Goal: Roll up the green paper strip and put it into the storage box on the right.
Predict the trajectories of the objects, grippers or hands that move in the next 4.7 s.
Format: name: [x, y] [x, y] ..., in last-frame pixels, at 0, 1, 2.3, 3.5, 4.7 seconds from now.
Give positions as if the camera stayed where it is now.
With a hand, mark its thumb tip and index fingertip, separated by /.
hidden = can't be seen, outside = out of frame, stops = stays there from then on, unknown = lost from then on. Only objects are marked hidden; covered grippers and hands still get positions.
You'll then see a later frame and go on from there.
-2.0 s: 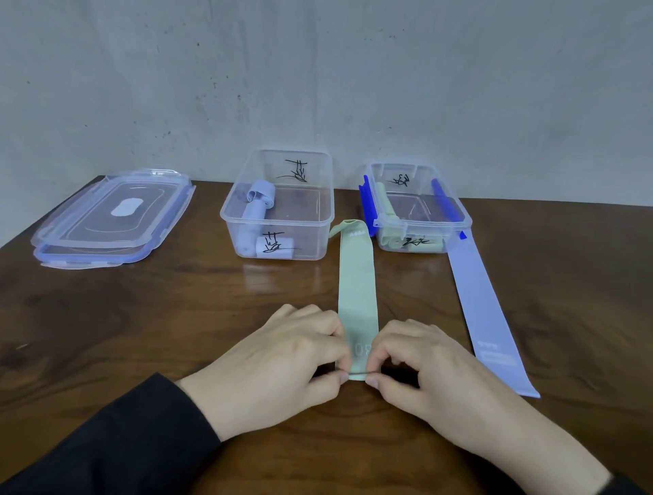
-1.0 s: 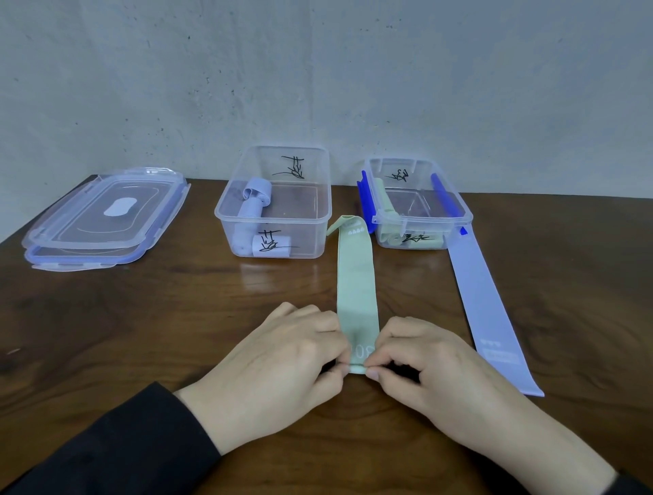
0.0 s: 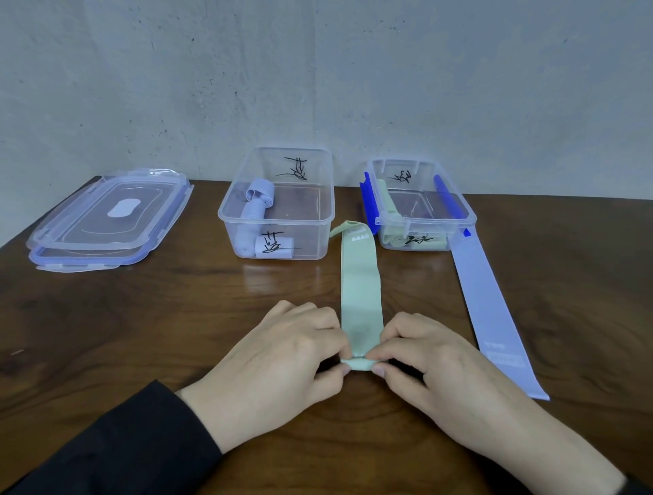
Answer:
green paper strip: [361, 293] [361, 290] [359, 298] [360, 303] [361, 310]
left hand: [353, 363]/[350, 366] [355, 354]/[354, 357] [354, 353]/[353, 347] [355, 357]/[354, 340] [354, 358]/[353, 339]
right hand: [372, 368]/[361, 362] [375, 362]/[371, 362] [372, 364]/[368, 352] [373, 360]/[367, 350] [373, 357]/[364, 341]

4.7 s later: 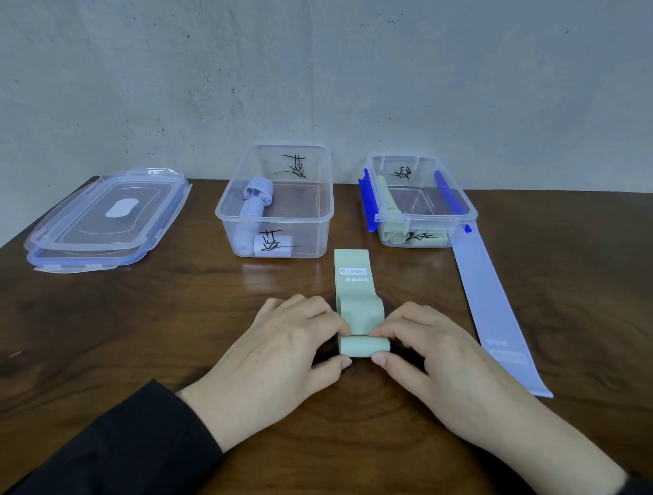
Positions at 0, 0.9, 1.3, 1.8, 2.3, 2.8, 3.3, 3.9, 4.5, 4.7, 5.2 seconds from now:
green paper strip: [360, 308] [361, 312] [359, 315] [359, 318] [361, 321] [360, 323] [361, 326] [361, 331] stops
left hand: [354, 357]/[353, 338] [354, 357]/[352, 337] [352, 350]/[354, 335] [354, 353]/[354, 332] [354, 352]/[356, 333] [353, 355]/[354, 334] [352, 354]/[353, 333] [354, 358]/[354, 329] stops

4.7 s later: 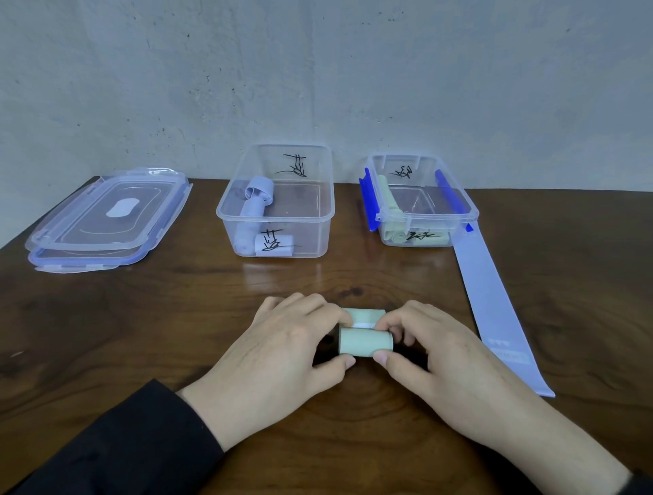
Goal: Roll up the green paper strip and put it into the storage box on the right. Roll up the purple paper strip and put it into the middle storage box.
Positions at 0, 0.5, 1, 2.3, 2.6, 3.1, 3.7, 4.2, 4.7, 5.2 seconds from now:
green paper strip: [365, 336] [364, 335] [362, 324] [389, 291] [387, 290] [390, 288] [431, 158] [398, 184] [399, 182] [406, 183]
left hand: [357, 354]/[357, 326] [354, 346]/[358, 325] [354, 327]/[360, 310] [382, 274]/[396, 290] [384, 274]/[389, 288] [378, 256]/[386, 277] [372, 175]/[392, 175] [385, 186]/[393, 193] [389, 189]/[393, 192] [434, 191]/[444, 180]
right hand: [376, 358]/[377, 343] [377, 353]/[375, 337] [378, 323]/[366, 305] [393, 286]/[389, 253] [410, 283]/[403, 255] [389, 313]/[382, 278] [430, 172]/[430, 160] [411, 188]/[410, 181] [418, 184]/[412, 182] [420, 134]/[436, 151]

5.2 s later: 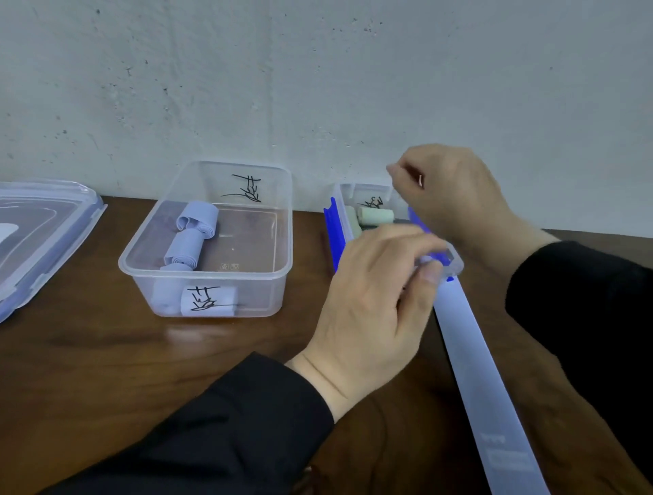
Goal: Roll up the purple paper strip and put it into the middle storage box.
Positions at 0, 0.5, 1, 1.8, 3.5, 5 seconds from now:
purple paper strip: [480, 378] [484, 381] [499, 402] [308, 400] [304, 391] [305, 380]
left hand: [425, 254]/[436, 237] outside/[520, 485] outside [245, 161]/[321, 109] outside [295, 483]/[290, 484]
right hand: [398, 167]/[416, 188] [453, 361]/[489, 411] [466, 381]/[457, 417] [311, 393]/[311, 399] outside outside

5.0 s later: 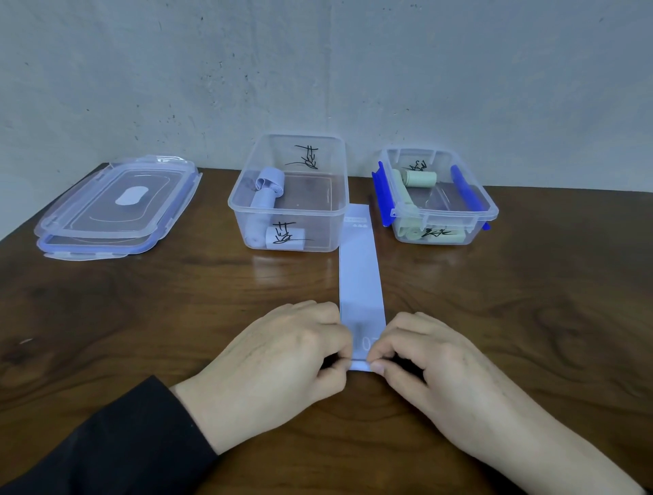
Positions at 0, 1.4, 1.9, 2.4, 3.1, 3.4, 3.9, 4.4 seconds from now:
left hand: [356, 343]/[351, 349] [357, 359]/[351, 352] [357, 351]/[354, 351] [356, 354]/[354, 347] [354, 354]/[352, 344] [353, 353]/[352, 343] [354, 355]/[352, 345] [355, 348]/[356, 339]
right hand: [374, 374]/[372, 383] [376, 365]/[366, 350] [380, 358]/[372, 352] [379, 356]/[370, 353] [377, 353]/[369, 350] [377, 358]/[373, 353] [375, 361]/[373, 353] [378, 360]/[374, 347]

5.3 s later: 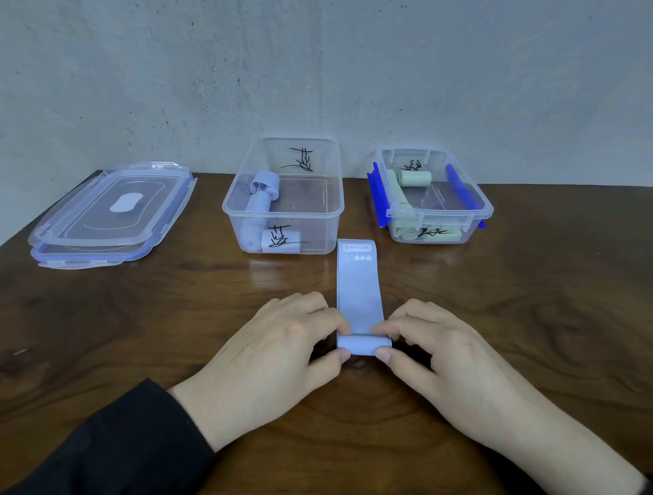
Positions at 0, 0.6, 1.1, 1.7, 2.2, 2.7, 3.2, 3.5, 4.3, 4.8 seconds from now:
purple paper strip: [359, 299] [359, 303] [359, 307] [358, 310] [356, 313] [357, 315] [358, 318] [358, 320] [363, 327] [362, 332]

